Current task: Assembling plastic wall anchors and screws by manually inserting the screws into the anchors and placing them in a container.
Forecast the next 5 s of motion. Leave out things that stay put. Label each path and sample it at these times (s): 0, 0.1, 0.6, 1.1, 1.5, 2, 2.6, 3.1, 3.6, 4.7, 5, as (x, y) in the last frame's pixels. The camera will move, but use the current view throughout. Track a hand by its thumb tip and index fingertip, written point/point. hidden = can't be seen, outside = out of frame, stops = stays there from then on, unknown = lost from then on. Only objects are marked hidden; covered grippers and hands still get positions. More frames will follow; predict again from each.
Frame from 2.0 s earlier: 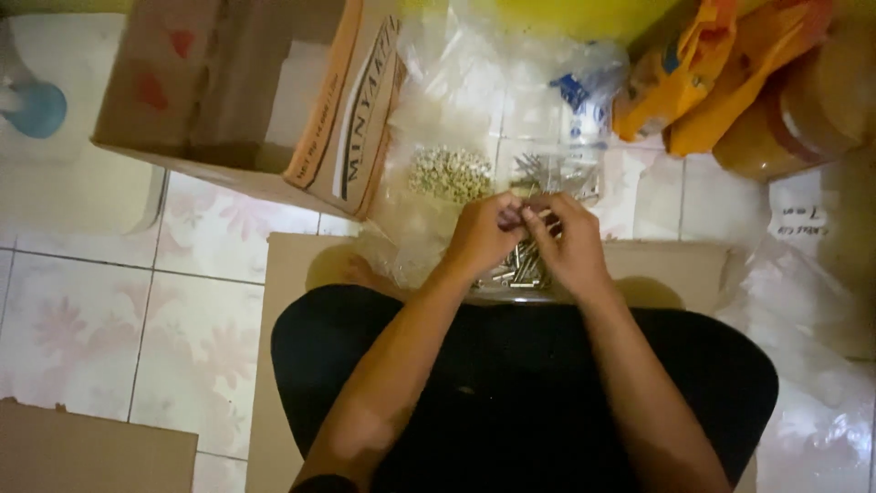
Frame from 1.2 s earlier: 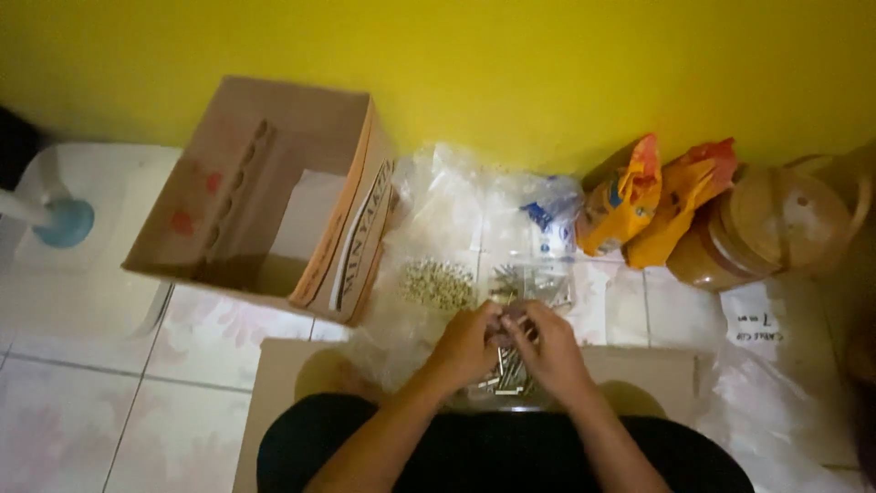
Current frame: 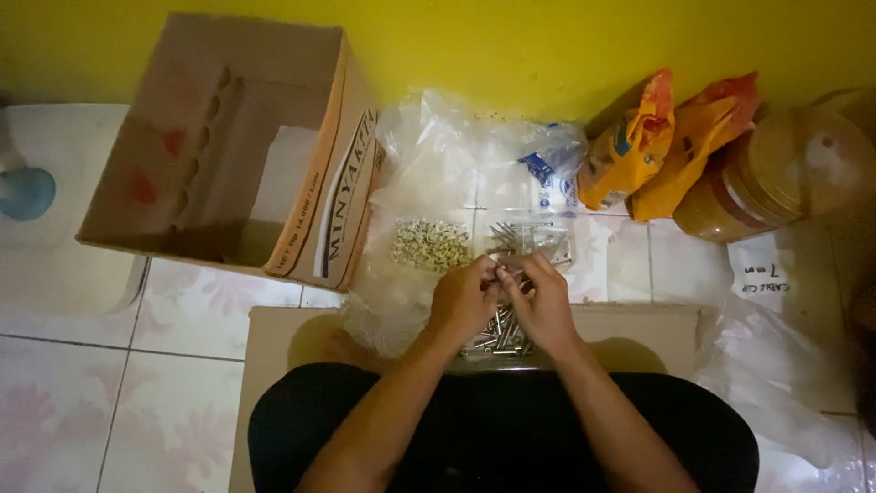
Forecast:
left hand: (495, 291)/(495, 275) (495, 289)/(496, 279) (491, 294)/(492, 285) (489, 291)/(493, 282) (490, 293)/(493, 283) (480, 288)/(478, 272) (479, 292)/(478, 281) (478, 283)/(484, 278) (482, 281)/(486, 279) (482, 279)/(484, 272) (480, 281)/(482, 272)
right hand: (501, 274)/(500, 262) (500, 275)/(500, 264) (500, 279)/(502, 268) (496, 279)/(500, 266) (498, 275)/(505, 272) (516, 267)/(523, 264) (497, 282)/(499, 275) (499, 295)/(493, 286) (495, 299)/(489, 294) (479, 330)/(483, 327) (486, 330)/(488, 328)

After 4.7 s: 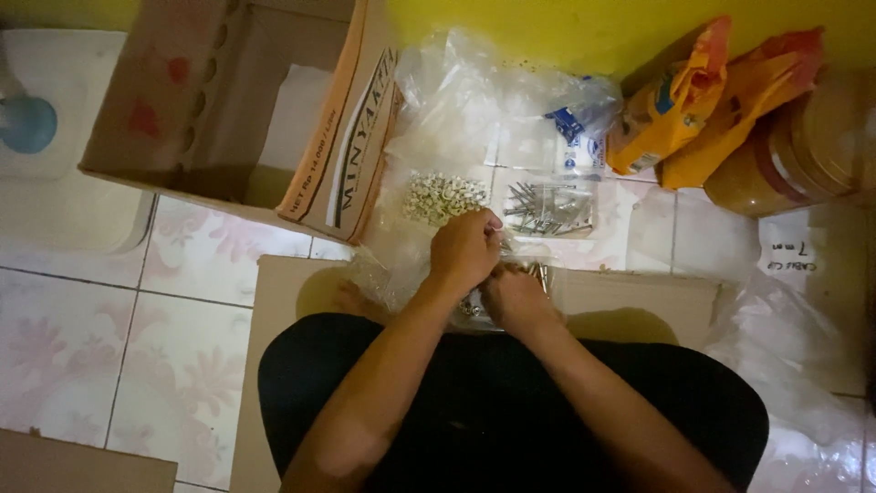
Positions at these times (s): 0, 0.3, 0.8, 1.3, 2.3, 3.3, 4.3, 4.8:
right hand: (485, 291)/(490, 288) (493, 291)/(495, 289) (494, 287)/(493, 287) (495, 287)/(490, 281) (519, 242)/(533, 224) (505, 283)/(507, 289) (503, 279)/(499, 270) (533, 273)/(525, 264)

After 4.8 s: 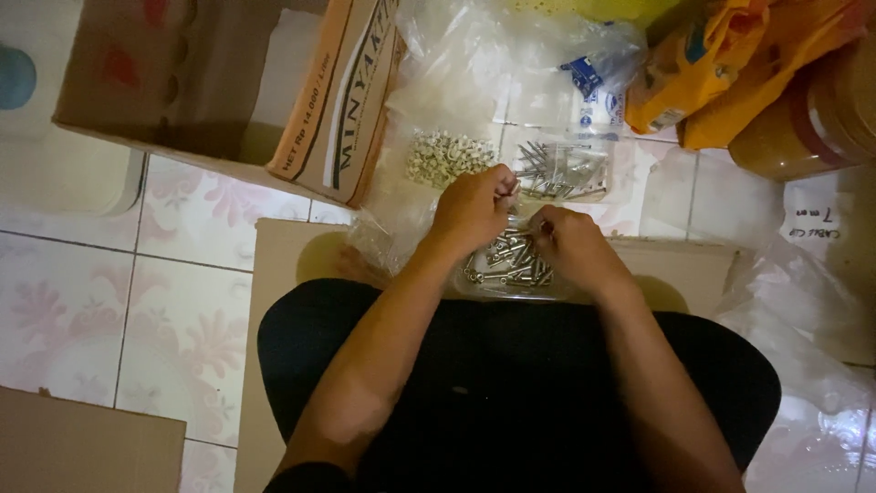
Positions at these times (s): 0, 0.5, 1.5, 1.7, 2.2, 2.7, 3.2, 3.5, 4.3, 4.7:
small metal screw: hidden (535, 211) (538, 191) (534, 192) (528, 193) (528, 197) (517, 186) stops
left hand: (505, 204)/(510, 196) (510, 201)/(514, 193) (523, 215)/(528, 199) (523, 217)/(528, 197) (521, 214)/(529, 185) (527, 211)/(532, 188) (516, 199)/(525, 183) stops
right hand: (543, 241)/(536, 232) (537, 229)/(544, 206) (546, 196)/(560, 174) (535, 200)/(552, 178) (530, 204)/(548, 180) (533, 202)/(541, 187) (508, 254)/(505, 261) (517, 256)/(517, 258) (534, 250)/(534, 252) (530, 240)/(532, 247)

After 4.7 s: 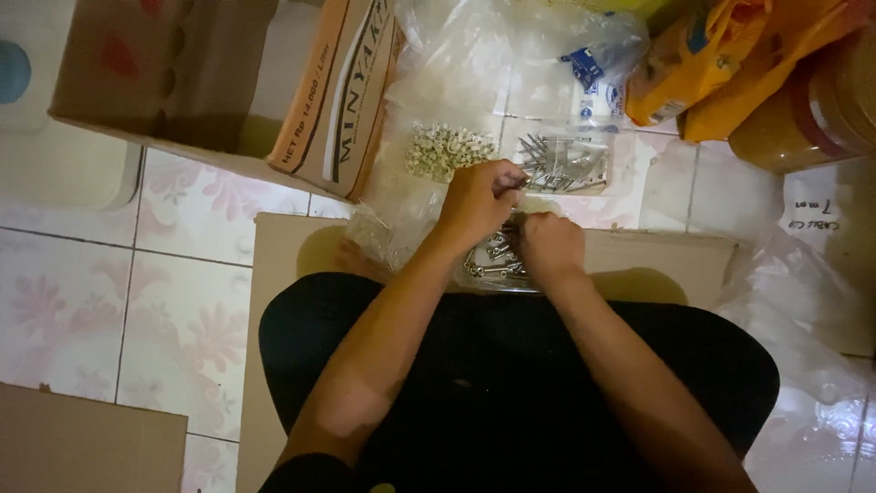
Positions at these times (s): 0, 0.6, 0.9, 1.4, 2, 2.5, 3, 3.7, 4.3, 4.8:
right hand: (528, 234)/(530, 242) (523, 248)/(520, 255) (515, 248)/(514, 252) (522, 244)/(521, 246) (544, 188)/(548, 181) (542, 186)/(545, 185) (541, 186)/(545, 184) (528, 195)/(542, 186) (522, 201)/(522, 221) (497, 249)/(498, 245)

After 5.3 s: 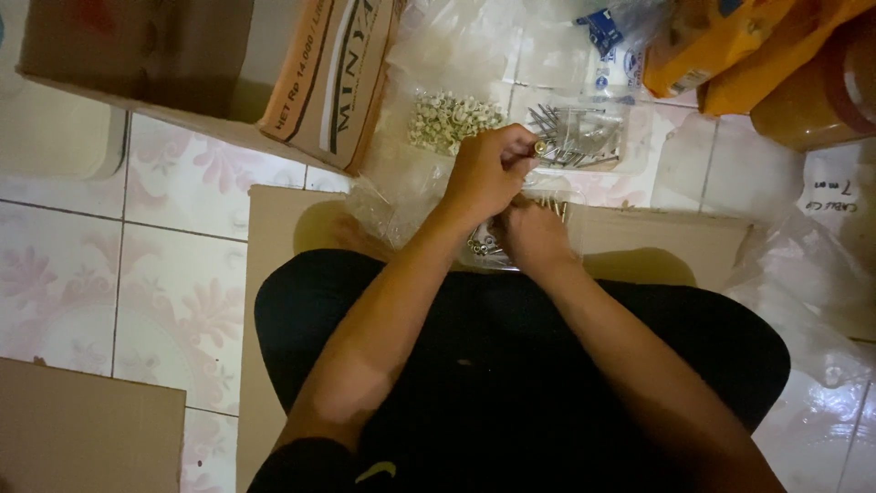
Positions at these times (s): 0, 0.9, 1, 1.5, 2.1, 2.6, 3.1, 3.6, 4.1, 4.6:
small metal screw: (534, 148) (536, 150) (539, 148) (535, 152) (534, 157) (533, 150) (540, 161) stops
left hand: (533, 168)/(539, 149) (534, 167)/(541, 150) (535, 168)/(539, 149) (534, 169)/(536, 150) (532, 174)/(539, 157) (534, 169)/(536, 150) (540, 177)/(546, 160) stops
right hand: (502, 227)/(504, 218) (521, 230)/(516, 220) (523, 226)/(515, 221) (504, 230)/(511, 226) (504, 228)/(508, 225) (526, 203)/(523, 194) (561, 166)/(554, 154) (550, 168)/(553, 157) (554, 166)/(553, 150) (559, 162)/(550, 144)

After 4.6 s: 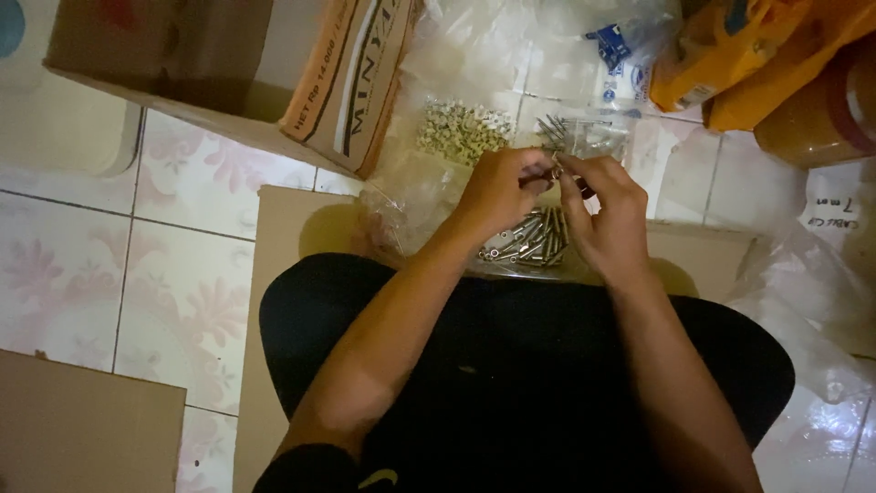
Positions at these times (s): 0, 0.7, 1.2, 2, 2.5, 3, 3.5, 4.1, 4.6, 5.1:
small metal screw: (547, 174) (553, 173) (551, 173) (547, 174) (549, 179) (546, 184) (545, 180) (580, 174) (535, 180) (527, 187)
left hand: (546, 187)/(551, 175) (549, 190)/(554, 174) (548, 192)/(552, 173) (546, 194)/(550, 180) (542, 193)/(553, 180) (538, 198)/(549, 184) (539, 197)/(552, 186) (516, 177)/(526, 159) (512, 180)/(519, 172) (510, 181)/(519, 171)
right hand: (566, 174)/(558, 157) (573, 171)/(569, 156) (565, 175)/(567, 158) (562, 177)/(568, 166) (549, 185)/(565, 165) (551, 187)/(564, 181) (547, 186)/(563, 180) (570, 173)/(578, 166) (544, 186)/(552, 177) (536, 201)/(544, 196)

